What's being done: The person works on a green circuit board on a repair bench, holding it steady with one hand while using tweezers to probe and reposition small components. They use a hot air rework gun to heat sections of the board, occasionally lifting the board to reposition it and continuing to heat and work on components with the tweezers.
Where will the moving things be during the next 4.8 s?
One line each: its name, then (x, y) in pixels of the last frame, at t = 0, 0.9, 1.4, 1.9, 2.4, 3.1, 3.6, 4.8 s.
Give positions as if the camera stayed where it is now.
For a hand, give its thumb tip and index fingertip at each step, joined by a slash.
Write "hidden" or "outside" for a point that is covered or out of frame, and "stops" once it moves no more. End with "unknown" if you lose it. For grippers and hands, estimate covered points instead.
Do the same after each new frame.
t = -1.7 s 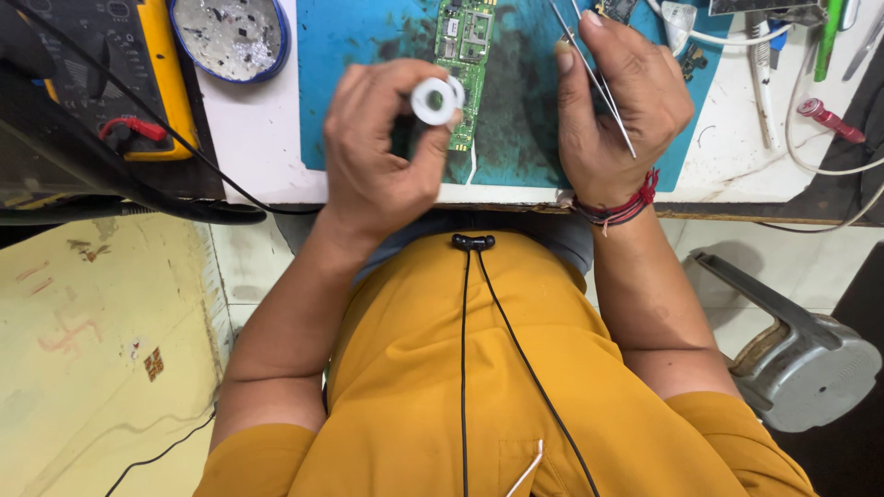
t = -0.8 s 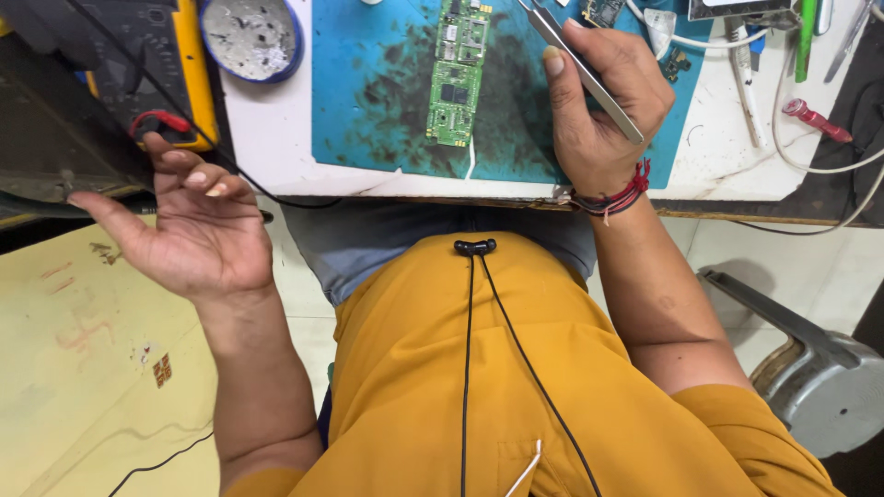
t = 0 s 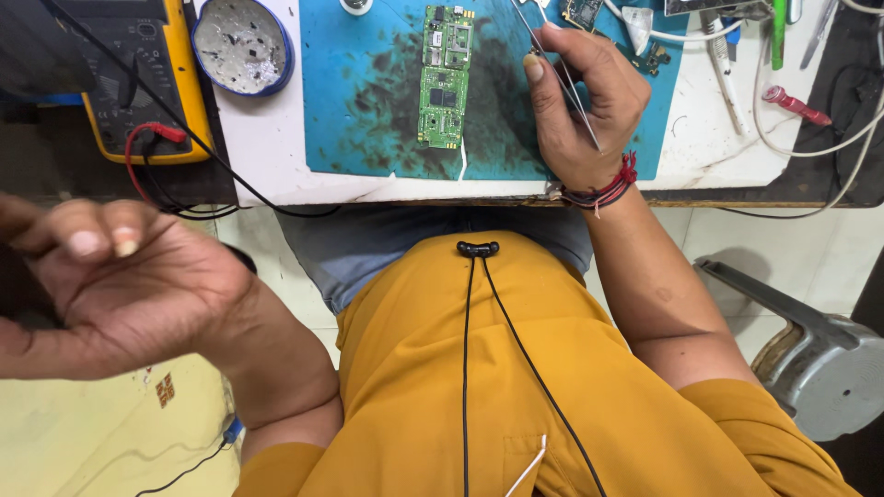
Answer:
metal tweezers: (564, 79) (546, 119) (525, 137) (487, 115) (481, 109) (479, 107) (477, 106) (490, 104)
black and yellow hot air gun: hidden (267, 150) (314, 52) (325, 74) (320, 87) (339, 127) (361, 149) (375, 153)
left hand: outside/(35, 239) (249, 123)/(240, 142) outside/(353, 26) outside/(321, 40) (299, 8)/(310, 61) (302, 97)/(296, 116) (345, 140)/(342, 162) (382, 155)/(372, 173)
right hand: (533, 56)/(550, 30) (515, 113)/(526, 86) (508, 132)/(511, 112) (502, 136)/(493, 122) (499, 133)/(489, 123) (502, 134)/(489, 125) (506, 132)/(489, 123) (519, 133)/(491, 119)

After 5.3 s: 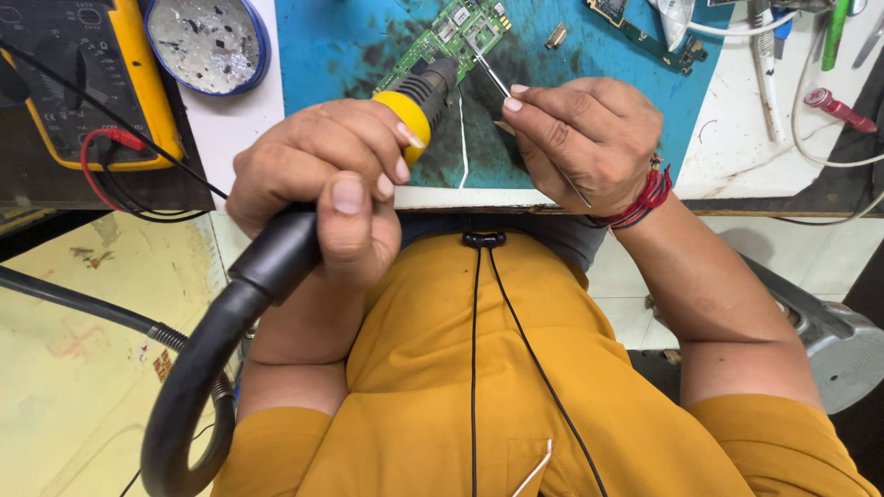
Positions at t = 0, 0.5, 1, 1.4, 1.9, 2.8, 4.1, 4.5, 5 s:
metal tweezers: (522, 117) (524, 125) (530, 128) (537, 132) (534, 129) (536, 126) (548, 102) (545, 113) (539, 107)
black and yellow hot air gun: (356, 166) (347, 142) (355, 147) (369, 162) (375, 166) (377, 166) (374, 160) (346, 159) (343, 132)
left hand: (356, 175)/(347, 189) (329, 151)/(325, 166) (341, 156)/(336, 170) (359, 163)/(353, 182) (374, 172)/(363, 193) (376, 174)/(369, 189) (368, 164)/(363, 177) (325, 169)/(323, 174) (325, 133)/(322, 144)
right hand: (516, 119)/(507, 102) (513, 121)/(507, 103) (519, 118)/(514, 102) (526, 115)/(522, 104) (523, 115)/(510, 101) (515, 116)/(522, 101) (530, 96)/(528, 83) (524, 103)/(528, 85) (517, 94)/(519, 74)

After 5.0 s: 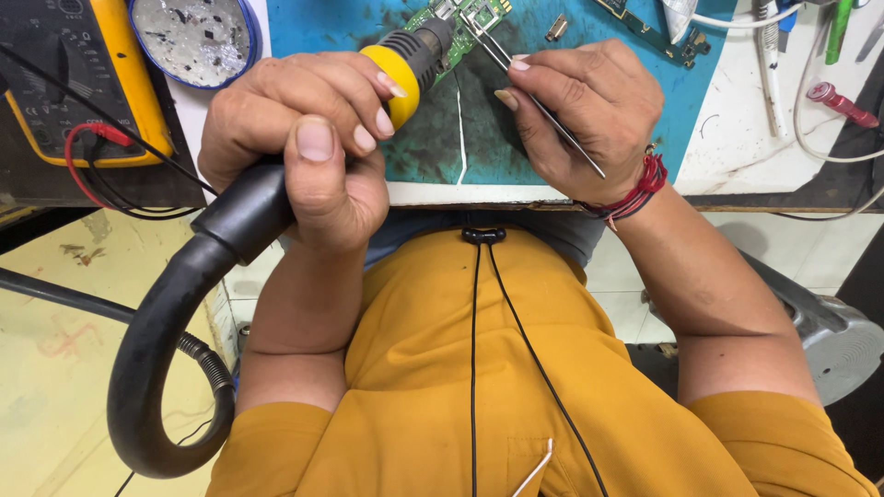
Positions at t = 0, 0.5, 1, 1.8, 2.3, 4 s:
metal tweezers: (539, 101) (534, 96) (532, 95) (566, 92) (587, 82) (682, 26)
green circuit board: (450, 28) (450, 28) (450, 28) (433, 37) (424, 61) (424, 61)
black and yellow hot air gun: (338, 127) (346, 122) (351, 121) (365, 157) (396, 159) (198, 278)
left hand: (319, 129)/(317, 139) (329, 126)/(328, 141) (334, 123)/(335, 142) (346, 179)/(344, 188) (394, 182)/(390, 194) (63, 469)/(123, 410)
right hand: (515, 88)/(518, 67) (519, 86)/(513, 74) (521, 91)/(510, 74) (534, 76)/(544, 57) (554, 61)/(563, 46) outside

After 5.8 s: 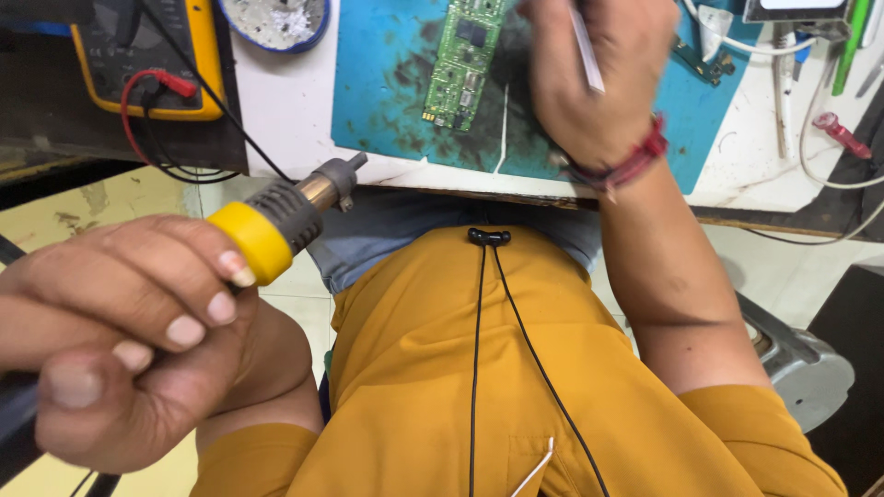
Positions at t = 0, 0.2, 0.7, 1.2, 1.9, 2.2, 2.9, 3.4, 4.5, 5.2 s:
metal tweezers: hidden (638, 95) (575, 117) (555, 142) (542, 139) (543, 140) (557, 125) (412, 24) (579, 73) (550, 133)
black and yellow hot air gun: (228, 254) (254, 231) (275, 70) (363, 21) (351, 17) (352, 18) (216, 177) (104, 322) (188, 292) (290, 136)
left hand: (77, 365)/(123, 357) (126, 314)/(144, 316) (384, 84)/(357, 119) (512, 31)/(492, 57) outside/(478, 18) outside/(475, 24) (240, 250)/(114, 265) outside/(22, 430) (67, 394)/(74, 390) (300, 67)/(299, 136)

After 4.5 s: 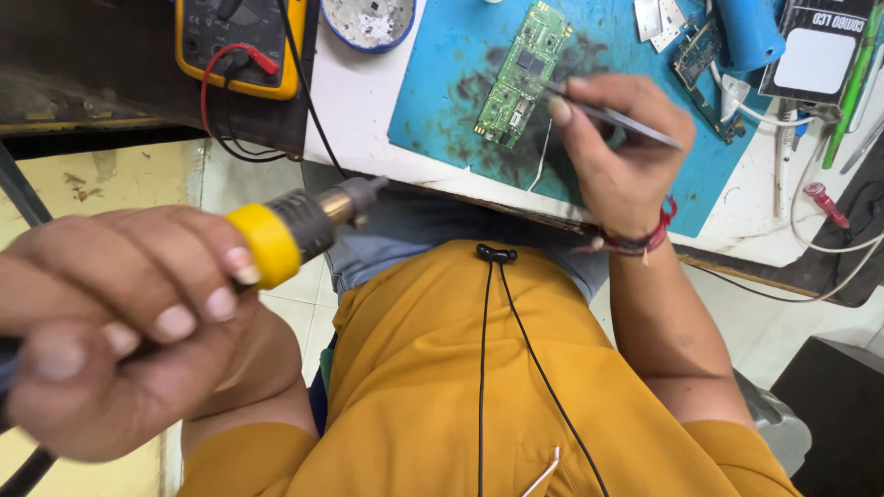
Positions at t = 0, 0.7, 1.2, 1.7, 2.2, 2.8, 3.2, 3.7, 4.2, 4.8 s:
metal tweezers: (608, 115) (572, 165) (569, 169) (568, 167) (573, 163) (448, 41) (503, 48) (620, 148) (561, 184) (614, 183)
black and yellow hot air gun: (238, 255) (427, 104) (426, 91) (431, 81) (411, 101) (184, 255) (220, 246) (306, 201) (323, 205) (399, 195)
left hand: (115, 334)/(112, 335) (409, 59)/(382, 122) (423, 31)/(403, 101) (450, 23)/(435, 83) (355, 69)/(343, 118) (176, 331)/(60, 344) (142, 321)/(92, 330) (125, 248)/(150, 265) (168, 248)/(169, 261) (271, 213)/(267, 229)
right hand: (559, 104)/(575, 86) (542, 156)/(554, 144) (536, 161)/(549, 152) (538, 159)/(548, 148) (546, 158)/(556, 146) (420, 37)/(418, 17) (473, 51)/(481, 30) (593, 142)/(610, 128) (535, 168)/(542, 154) (598, 165)/(606, 161)

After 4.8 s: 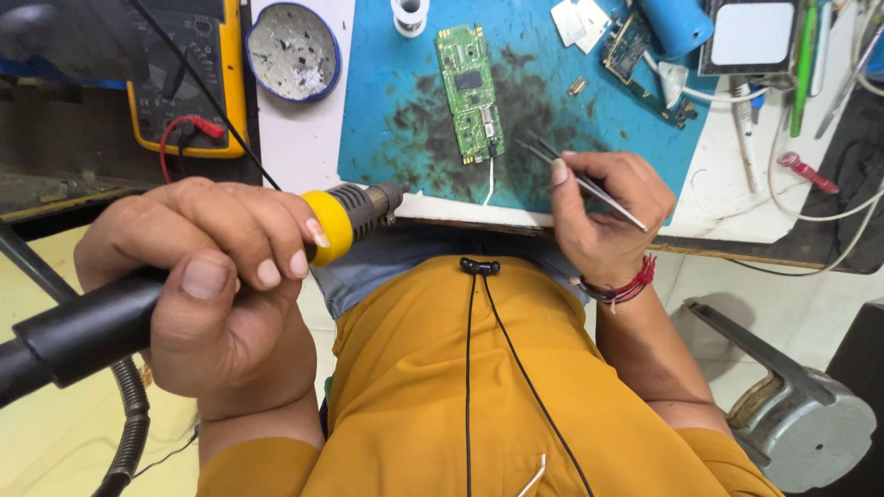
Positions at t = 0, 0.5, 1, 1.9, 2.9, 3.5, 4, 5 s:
metal tweezers: (583, 181) (562, 154) (564, 151) (561, 153) (607, 153) (633, 160) (638, 163) (635, 169)
black and yellow hot air gun: (283, 243) (293, 195) (193, 155) (99, 117) stops
left hand: (206, 266)/(217, 278) (242, 215)/(254, 248) outside (91, 173)/(185, 150) (421, 110)/(470, 58) (403, 136)/(385, 133) (406, 166)/(385, 182) (400, 179)/(403, 176)
right hand: (564, 166)/(571, 160) (542, 155)/(547, 136) (541, 156)/(550, 136) (537, 157)/(545, 138) (601, 168)/(601, 143) (658, 196)/(645, 157) (663, 203)/(655, 162) (661, 207)/(650, 172)

